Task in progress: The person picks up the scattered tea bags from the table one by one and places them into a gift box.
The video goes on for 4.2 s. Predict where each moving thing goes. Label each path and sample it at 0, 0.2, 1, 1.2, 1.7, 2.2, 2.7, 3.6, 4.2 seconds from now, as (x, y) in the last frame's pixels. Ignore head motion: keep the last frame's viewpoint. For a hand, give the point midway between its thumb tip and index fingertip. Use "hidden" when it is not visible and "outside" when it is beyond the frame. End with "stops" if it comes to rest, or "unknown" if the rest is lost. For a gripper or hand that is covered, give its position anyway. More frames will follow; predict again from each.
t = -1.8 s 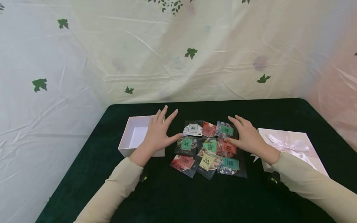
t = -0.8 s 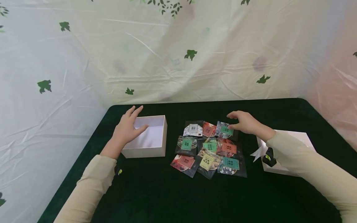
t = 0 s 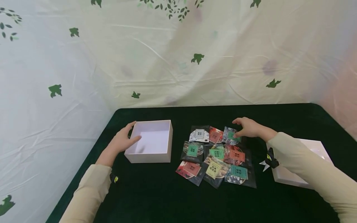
open pink gift box: (150, 141) (150, 141) (150, 141) (150, 141) (150, 140) (151, 141) (154, 143) (159, 145) (159, 145)
blue-gray tea bag with green label: (232, 136) (232, 135) (233, 135) (233, 135) (237, 135) (238, 131) (237, 125) (221, 123) (204, 125)
left hand: (138, 129) (137, 130) (135, 133) (135, 133) (134, 134) (135, 134) (138, 135) (143, 136) (143, 136)
right hand: (233, 129) (233, 131) (235, 133) (237, 131) (240, 128) (242, 124) (242, 119) (229, 118) (212, 119)

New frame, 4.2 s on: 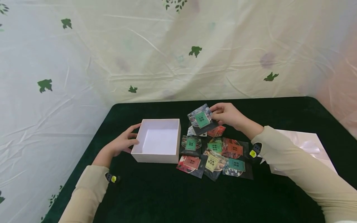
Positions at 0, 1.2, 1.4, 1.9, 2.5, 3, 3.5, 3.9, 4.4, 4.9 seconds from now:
blue-gray tea bag with green label: (202, 120) (169, 127) (165, 130) (157, 134) (157, 146) stops
right hand: (211, 113) (177, 120) (173, 123) (164, 127) (162, 130) (171, 120) (188, 116) (200, 112) (202, 114) (202, 116)

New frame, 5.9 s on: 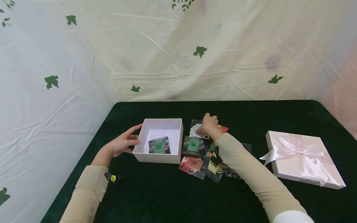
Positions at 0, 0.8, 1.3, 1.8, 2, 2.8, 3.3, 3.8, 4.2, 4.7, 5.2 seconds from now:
black and white tea bag: (197, 128) (197, 128) (196, 125) (198, 116) (197, 114) (177, 117) (164, 125) (161, 130) (159, 133) (157, 138) (157, 138)
right hand: (202, 124) (204, 123) (207, 121) (206, 114) (204, 110) (183, 112) (171, 119) (167, 124) (163, 126) (169, 124) (182, 118)

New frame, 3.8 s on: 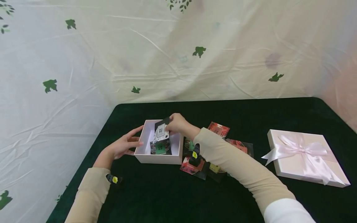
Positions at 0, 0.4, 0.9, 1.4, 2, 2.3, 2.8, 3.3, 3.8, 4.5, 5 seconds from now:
black and white tea bag: (161, 131) (160, 134) (157, 140) stops
red and black tea bag: (239, 147) (239, 147) (239, 147) (239, 147) (239, 147) (239, 147) (239, 147) (239, 147) (236, 151) (232, 151) (239, 153)
right hand: (167, 125) (164, 127) (170, 125) (182, 118) (202, 122) (214, 124) (230, 138) (235, 145) (236, 146) (235, 146) (241, 142)

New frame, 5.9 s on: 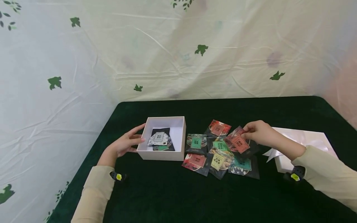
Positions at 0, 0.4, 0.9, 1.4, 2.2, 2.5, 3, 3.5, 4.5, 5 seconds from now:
red and black tea bag: (240, 143) (233, 137) (218, 132) (200, 120) (180, 120) (174, 123) (171, 125) (170, 132) (174, 137) (174, 137)
right hand: (242, 136) (236, 130) (223, 124) (206, 114) (186, 114) (180, 116) (176, 118) (175, 119) (189, 121) (197, 125)

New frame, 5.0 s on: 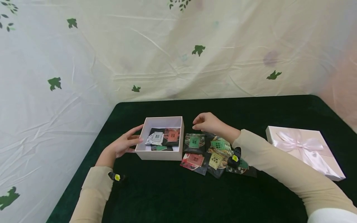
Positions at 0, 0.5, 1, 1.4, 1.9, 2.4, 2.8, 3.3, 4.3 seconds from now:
yellow-green tea bag with green label: (219, 144) (219, 144) (219, 144) (217, 144) (217, 144) (217, 144) (218, 144) (219, 142) (227, 135)
right hand: (194, 125) (204, 129) (213, 136) (214, 140) (214, 141) (214, 142) (214, 141) (216, 135) (227, 130)

